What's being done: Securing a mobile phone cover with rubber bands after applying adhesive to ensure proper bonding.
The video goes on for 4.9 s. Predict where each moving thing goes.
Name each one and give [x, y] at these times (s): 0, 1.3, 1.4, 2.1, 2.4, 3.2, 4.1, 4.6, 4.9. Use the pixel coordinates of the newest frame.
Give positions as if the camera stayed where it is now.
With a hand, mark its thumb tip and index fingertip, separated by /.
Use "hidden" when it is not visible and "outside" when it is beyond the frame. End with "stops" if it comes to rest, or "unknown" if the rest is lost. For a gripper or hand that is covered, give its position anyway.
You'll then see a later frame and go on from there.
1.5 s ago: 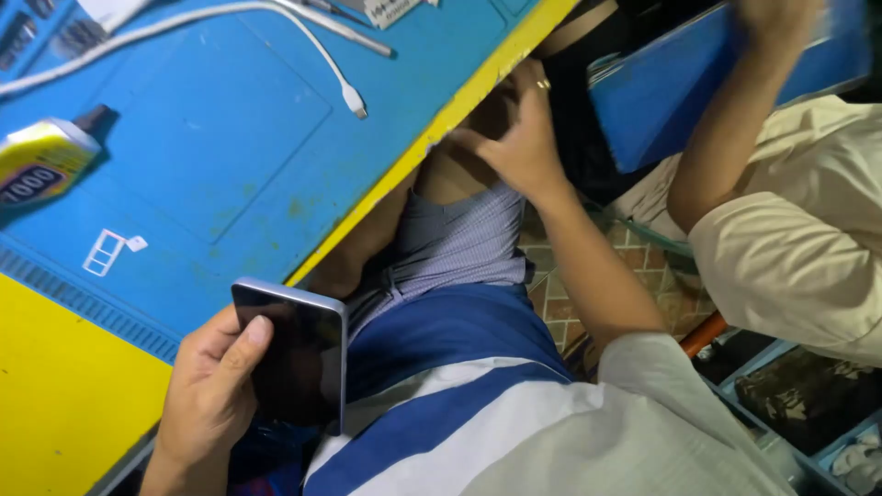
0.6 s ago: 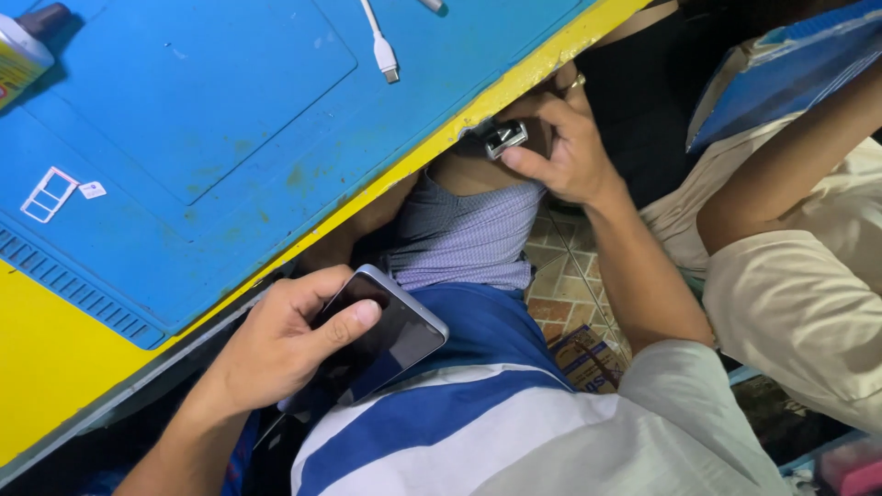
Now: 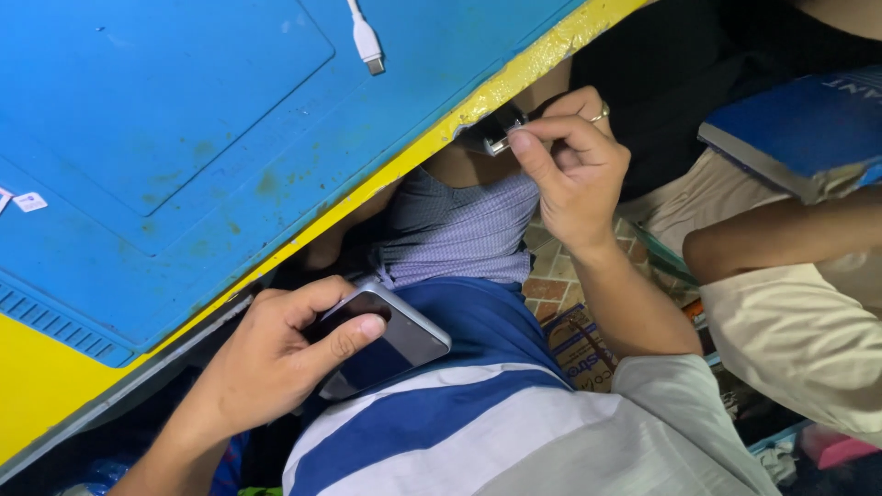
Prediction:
smartphone with black screen and silver-blue frame: [369, 344] [366, 371] [359, 380] [331, 399] [334, 401] [340, 399] [334, 411] [251, 443] [216, 476]
strip of clear tape: [507, 139] hidden hidden [374, 383] [376, 386] [381, 383] hidden hidden hidden
left hand: [377, 323]/[365, 338] [387, 352]/[339, 370] [384, 363]/[331, 377] [364, 399]/[309, 402] [371, 388]/[301, 400] [375, 383]/[301, 393] [354, 413]/[303, 401] [222, 383]/[284, 418] [189, 410]/[250, 451]
right hand: [512, 132]/[521, 131] [445, 299]/[446, 302] [423, 340]/[427, 341] [378, 380]/[381, 382] [376, 383]/[378, 383] [378, 382]/[380, 384] [369, 382]/[365, 382] [247, 352]/[239, 330] [237, 370]/[232, 344]

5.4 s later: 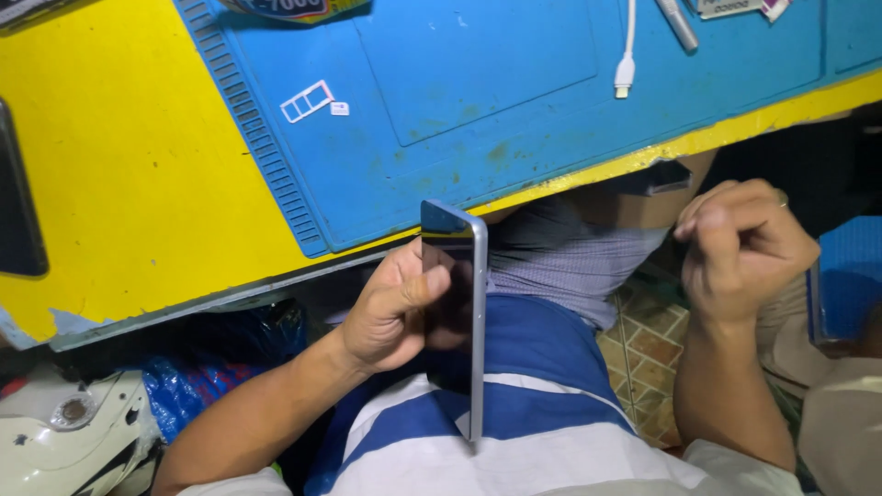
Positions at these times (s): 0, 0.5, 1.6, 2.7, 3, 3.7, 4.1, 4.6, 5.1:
smartphone with black screen and silver-blue frame: [455, 317] [499, 310] [520, 274] [518, 274] [513, 273] [514, 277] [514, 287] [503, 304] [504, 322]
strip of clear tape: hidden hidden [664, 199] [554, 316] [546, 315] [545, 317] hidden hidden hidden
left hand: [450, 276]/[474, 261] [503, 308]/[501, 254] [542, 299]/[523, 249] [539, 301]/[529, 249] [537, 309]/[526, 248] [536, 311]/[524, 252] [514, 288]/[526, 256] [500, 282]/[520, 252] [501, 281]/[521, 293]
right hand: [704, 202]/[697, 234] [656, 197]/[677, 166] [662, 211]/[660, 210] [560, 318]/[557, 317] [550, 319]/[553, 318] [552, 323]/[553, 318] [553, 324]/[548, 320] [525, 320]/[532, 315] [516, 311]/[542, 286]

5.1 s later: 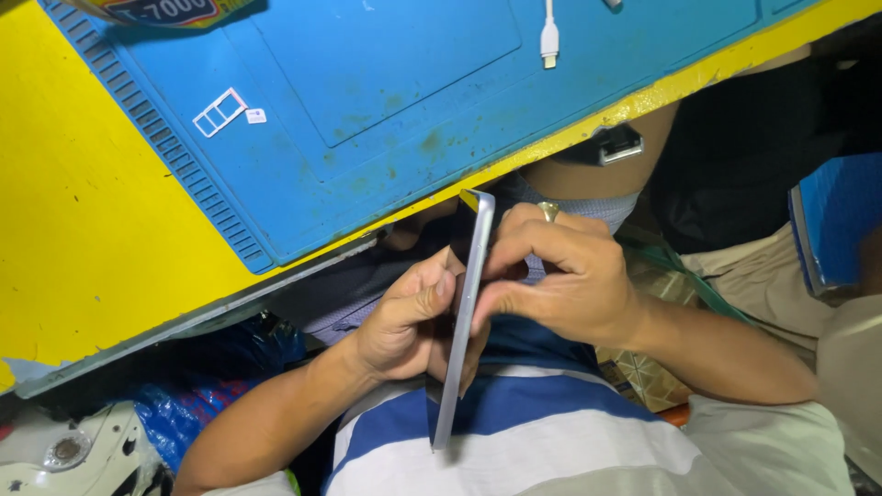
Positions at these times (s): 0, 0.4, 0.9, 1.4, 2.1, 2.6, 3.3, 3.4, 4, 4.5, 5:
smartphone with black screen and silver-blue frame: [460, 317] [454, 264] [451, 245] [449, 240] [445, 244] [456, 242] [457, 237] [457, 238] [459, 239] [456, 252] [430, 264]
strip of clear tape: hidden hidden hidden [623, 157] [619, 166] [561, 236] [496, 310] [494, 311] [495, 309] hidden hidden
left hand: [451, 275]/[476, 285] [458, 281]/[466, 228] [466, 290]/[468, 246] [463, 286]/[464, 256] [472, 295]/[457, 255] [484, 300]/[461, 239] [480, 303]/[460, 239] [481, 308]/[459, 237] [485, 297]/[461, 240] [458, 289]/[463, 250] [417, 290]/[440, 276]
right hand: [459, 308]/[486, 278] [625, 183]/[638, 201] [610, 150]/[619, 141] [631, 155]/[630, 163] [618, 172]/[614, 168] [566, 237]/[565, 246] [501, 311]/[502, 309] [500, 311]/[502, 311] [502, 313]/[502, 311] [492, 322]/[483, 316] [440, 328]/[450, 289]

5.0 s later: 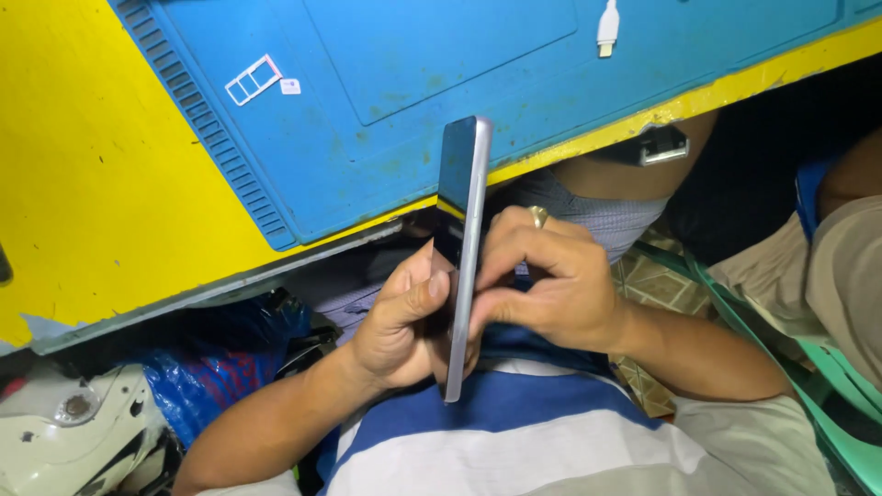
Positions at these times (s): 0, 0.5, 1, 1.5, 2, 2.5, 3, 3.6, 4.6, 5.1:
smartphone with black screen and silver-blue frame: [460, 255] [475, 256] [493, 239] [487, 232] [496, 231] [493, 229] [497, 226] [498, 225] [493, 233] [458, 229]
strip of clear tape: hidden hidden hidden [673, 162] [660, 169] [600, 248] [527, 343] [527, 343] hidden hidden
left hand: [447, 281]/[468, 268] [490, 329]/[504, 238] [497, 314]/[508, 282] [488, 296]/[495, 253] [512, 307]/[508, 262] [522, 325]/[495, 252] [512, 325]/[496, 249] [517, 339]/[492, 249] [487, 308]/[495, 263] [437, 302]/[480, 277]
right hand: [470, 323]/[483, 283] [676, 182]/[693, 193] [656, 156]/[669, 147] [671, 165]/[668, 173] [662, 173]/[658, 175] [590, 275]/[590, 282] [537, 341]/[538, 343] [533, 345]/[537, 346] [522, 352]/[519, 346] [456, 341]/[482, 304]

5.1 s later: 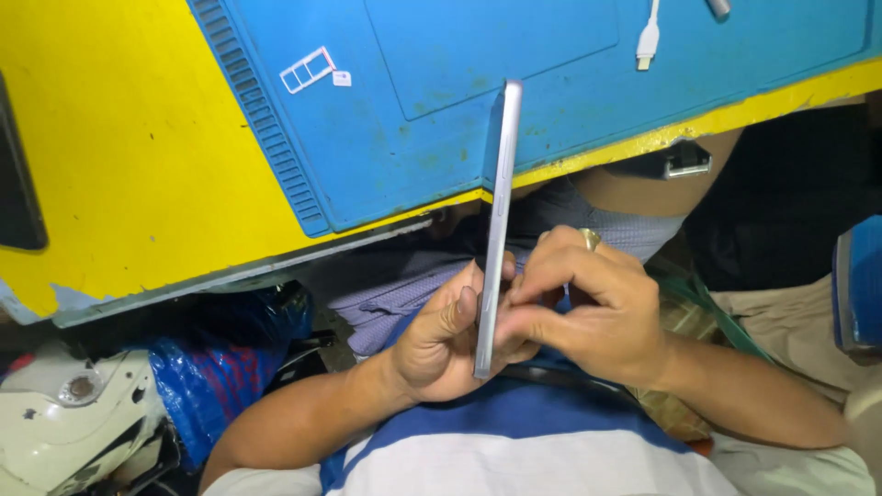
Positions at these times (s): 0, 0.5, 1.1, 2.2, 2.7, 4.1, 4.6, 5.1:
smartphone with black screen and silver-blue frame: [495, 227] [538, 215] [551, 209] [510, 274] [517, 292] [577, 307] [561, 296] [554, 298]
strip of clear tape: hidden hidden hidden hidden hidden [679, 166] [689, 185] [681, 181]
left hand: [472, 296]/[512, 277] [525, 288]/[548, 249] [543, 285]/[570, 257] [482, 341]/[494, 312] [487, 292]/[505, 259] [581, 245]/[576, 232] [567, 245]/[560, 231] [556, 245]/[549, 232]
right hand: [492, 334]/[518, 299] [604, 303]/[609, 290] [597, 324]/[591, 328] [685, 262]/[700, 217] [568, 327]/[578, 284] [691, 160]/[699, 158] [694, 193]/[687, 191] [684, 184]/[675, 186]

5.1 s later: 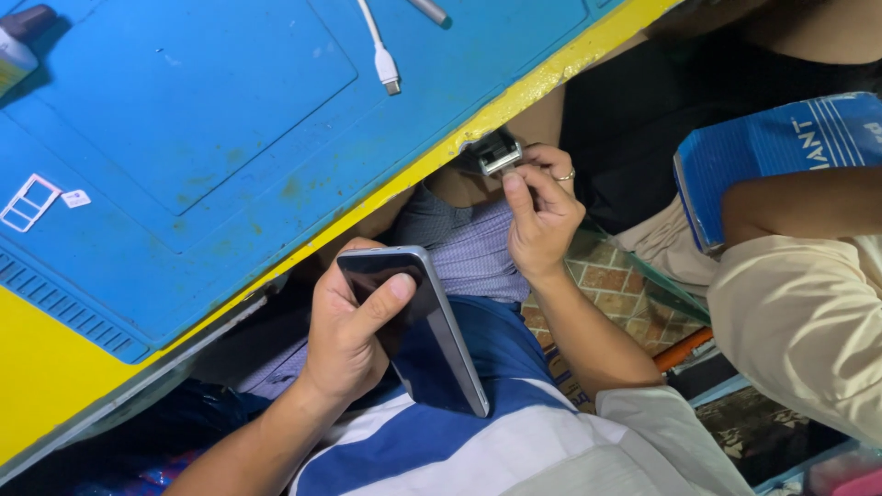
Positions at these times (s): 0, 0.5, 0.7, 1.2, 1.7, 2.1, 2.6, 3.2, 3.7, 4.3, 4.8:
smartphone with black screen and silver-blue frame: [416, 331] [403, 333] [397, 342] [379, 355] [382, 357] [381, 356] [379, 364] [404, 386] [412, 371] [402, 324] [394, 306]
strip of clear tape: [507, 169] [485, 221] [474, 246] [439, 330] [435, 334] [433, 337] [425, 335] hidden hidden hidden hidden
left hand: [400, 279]/[392, 265] [413, 280]/[398, 265] [407, 284]/[399, 282] [419, 325]/[389, 309] [426, 334]/[389, 315] [427, 337]/[388, 319] [417, 334]/[383, 313] [417, 319]/[422, 310] [401, 333]/[417, 306] [399, 292]/[396, 260] [399, 291]/[389, 246]
right hand: [509, 172]/[505, 174] [485, 400]/[470, 370] [461, 403]/[440, 349] [450, 335]/[456, 333] [437, 344]/[445, 339] [434, 346]/[439, 342] [426, 341]/[427, 337] [407, 326]/[413, 291] [526, 169]/[541, 170] [496, 155]/[500, 146] [511, 158]/[511, 158]

